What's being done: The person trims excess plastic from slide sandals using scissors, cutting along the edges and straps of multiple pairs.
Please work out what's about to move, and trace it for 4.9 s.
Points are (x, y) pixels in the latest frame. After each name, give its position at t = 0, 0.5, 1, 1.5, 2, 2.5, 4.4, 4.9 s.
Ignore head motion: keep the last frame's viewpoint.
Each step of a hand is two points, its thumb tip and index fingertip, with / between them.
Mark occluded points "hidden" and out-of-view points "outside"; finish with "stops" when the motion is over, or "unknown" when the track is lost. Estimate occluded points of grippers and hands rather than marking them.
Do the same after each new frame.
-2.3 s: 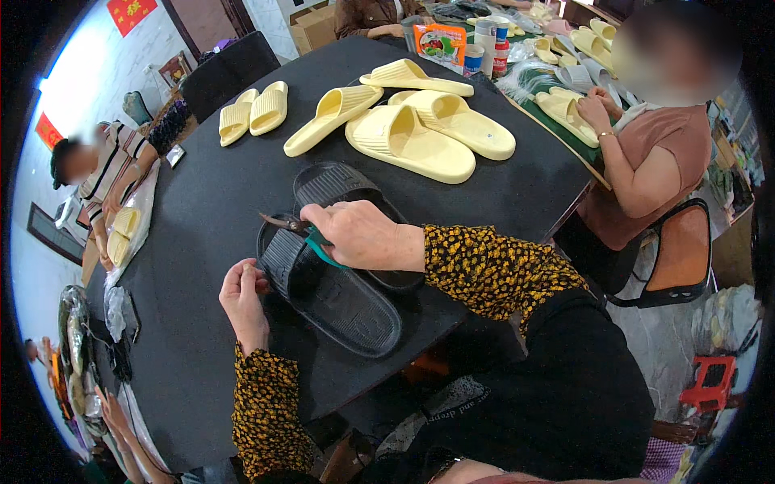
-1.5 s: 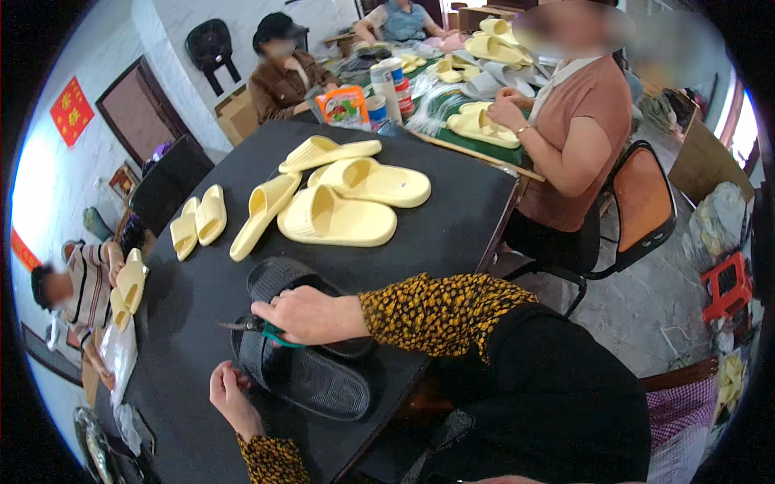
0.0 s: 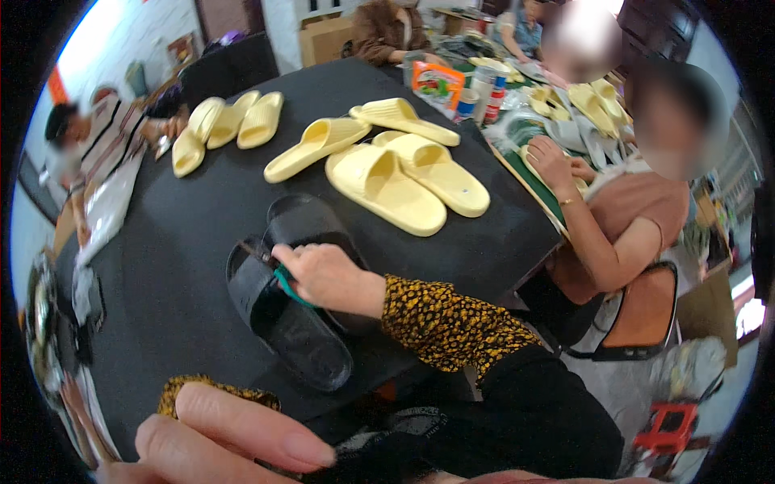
teal-handled scissors: (276, 271) (282, 274) (279, 267) (280, 266) (281, 268) (277, 268) (240, 269) (263, 268)
right hand: (288, 278)/(286, 256) (286, 286)/(281, 259) (285, 279)/(279, 251) (285, 279)/(280, 253) (284, 278)/(280, 253) (283, 279)/(279, 250) (253, 283)/(258, 275) (279, 278)/(275, 259)

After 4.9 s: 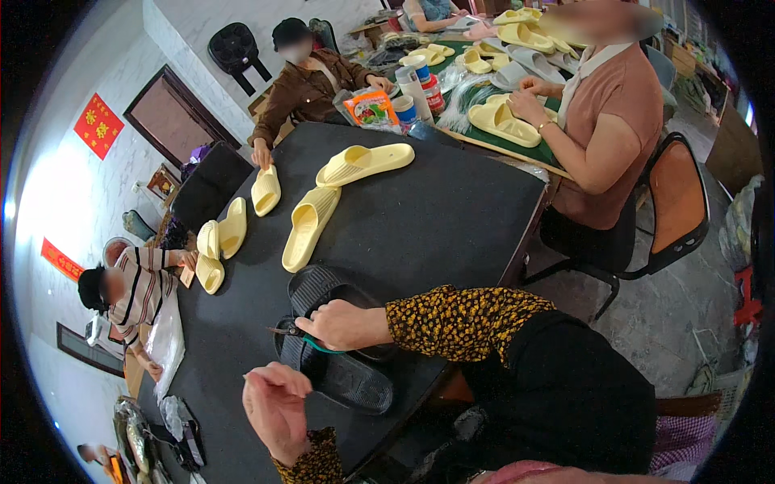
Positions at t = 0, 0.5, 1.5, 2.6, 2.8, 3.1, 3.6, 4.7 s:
teal-handled scissors: (303, 335) (300, 325) (355, 195) (318, 350) stops
pair of black slide sandals: (333, 340) (336, 337) (397, 219) (505, 120) stops
left hand: (243, 371)/(278, 384) (234, 382)/(252, 381) (263, 371)/(273, 372) (263, 361)/(278, 364) (263, 363)/(278, 365) (254, 367)/(263, 362) outside outside
right hand: (318, 338)/(309, 325) (317, 327)/(307, 312) (364, 204)/(351, 182) (324, 364)/(319, 351) (325, 365)/(320, 353) (325, 367)/(319, 355) stops

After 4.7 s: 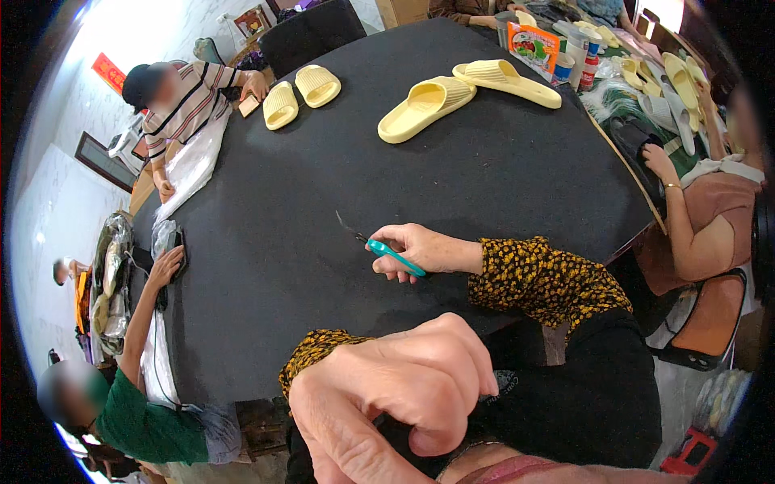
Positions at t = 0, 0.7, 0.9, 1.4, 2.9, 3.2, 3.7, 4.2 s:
teal-handled scissors: (374, 246) (372, 246) (371, 244) (414, 157) (523, 105) (523, 104) (524, 101) (461, 161)
pair of large yellow slide sandals: (466, 94) (466, 94) (466, 94) (466, 94) (482, 84) (474, 83) (427, 107) (380, 132)
left hand: outside outside (287, 483)/(396, 476) (327, 147)/(355, 148) (487, 81)/(458, 83) (482, 76)/(457, 82) (411, 94)/(407, 94) (346, 155)/(347, 138)
right hand: (373, 269)/(368, 255) (373, 269)/(369, 255) (370, 267)/(367, 245) (401, 170)/(400, 159) (513, 109)/(503, 99) unknown

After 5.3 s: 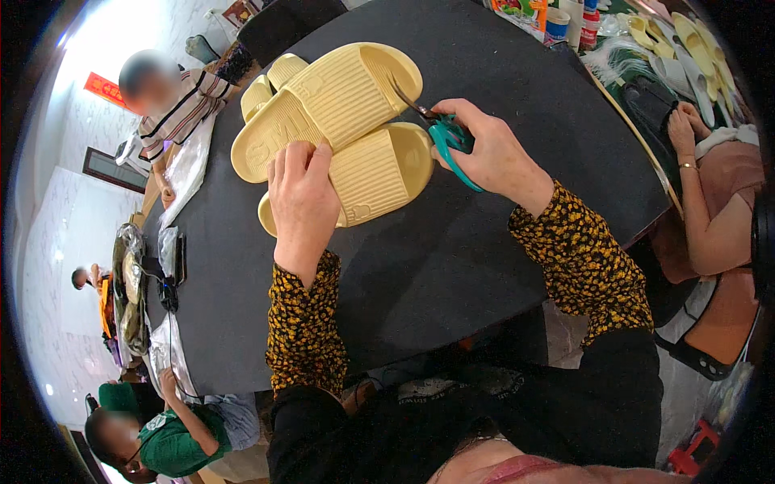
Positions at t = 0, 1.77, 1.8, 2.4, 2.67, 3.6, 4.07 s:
left hand: (320, 165)/(326, 145) (339, 171)/(351, 148) (338, 170)/(349, 148) (321, 165)/(326, 144) stops

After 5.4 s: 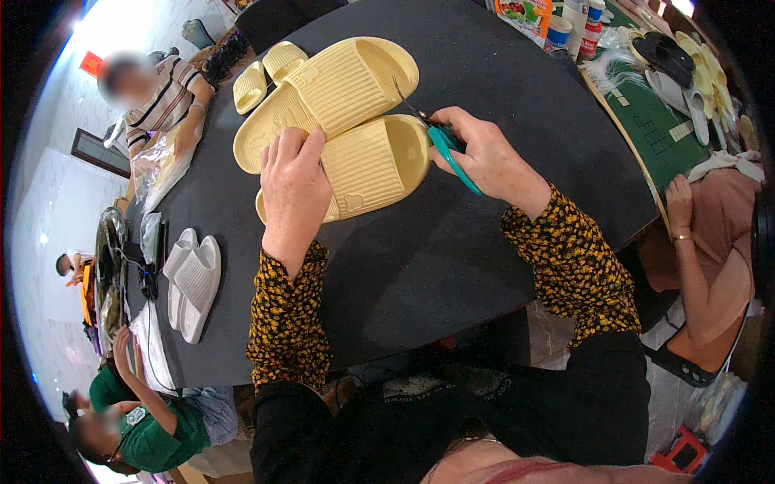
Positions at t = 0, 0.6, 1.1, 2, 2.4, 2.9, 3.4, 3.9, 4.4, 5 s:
teal-handled scissors: (435, 129) (439, 128) (442, 122) (450, 114) (458, 111) (468, 97) (433, 140) (493, 93) (443, 166) (452, 123)
pair of large yellow slide sandals: hidden (334, 133) (340, 134) (351, 155) (354, 152) (431, 166) (425, 166) (457, 139) (468, 113) (494, 86)
pair of white slide sandals: (191, 282) (191, 282) (191, 282) (191, 282) (191, 282) (191, 282) (191, 282) (191, 282) (191, 282) (203, 262)
right hand: (429, 148)/(433, 123) (438, 145)/(439, 120) (436, 143)/(439, 112) (436, 137)/(446, 100) (443, 135)/(454, 97) (453, 117)/(468, 85) (437, 158)/(440, 126) (484, 103)/(488, 77) (440, 172)/(423, 141) (461, 128)/(449, 102)

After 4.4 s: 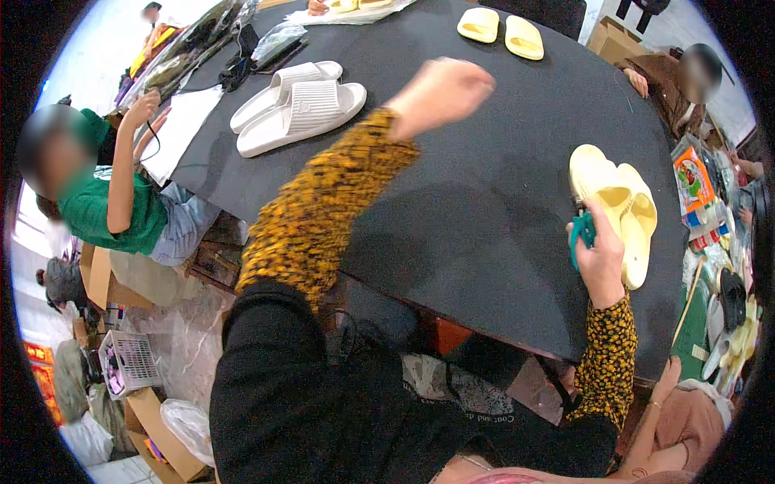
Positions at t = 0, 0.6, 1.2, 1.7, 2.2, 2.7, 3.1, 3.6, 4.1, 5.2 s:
teal-handled scissors: (581, 224) (598, 202) (619, 198) (606, 211) (543, 225) (490, 195) (491, 175) (492, 178) (541, 204) (528, 248)
pair of large yellow slide sandals: (615, 208) (631, 207) (641, 213) (630, 148) stops
pair of white slide sandals: (298, 106) (309, 100) (430, 156) (482, 168) (485, 153) (481, 158) stops
left hand: (477, 87)/(479, 85) (297, 98)/(299, 88) (416, 133)/(422, 126) (481, 157)/(476, 133) (473, 150)/(475, 140) (458, 114)/(462, 119) (457, 123)/(460, 129) (457, 124)/(460, 129) (367, 109)/(375, 112) (294, 195)/(292, 176)
right hand: (574, 224)/(586, 197) (599, 211)/(609, 189) (612, 202)/(626, 189) (595, 221)/(599, 194) (531, 242)/(523, 213) (492, 206)/(465, 191) (496, 172)/(471, 180) (493, 182)/(473, 184) (530, 218)/(535, 189) (521, 261)/(526, 233)

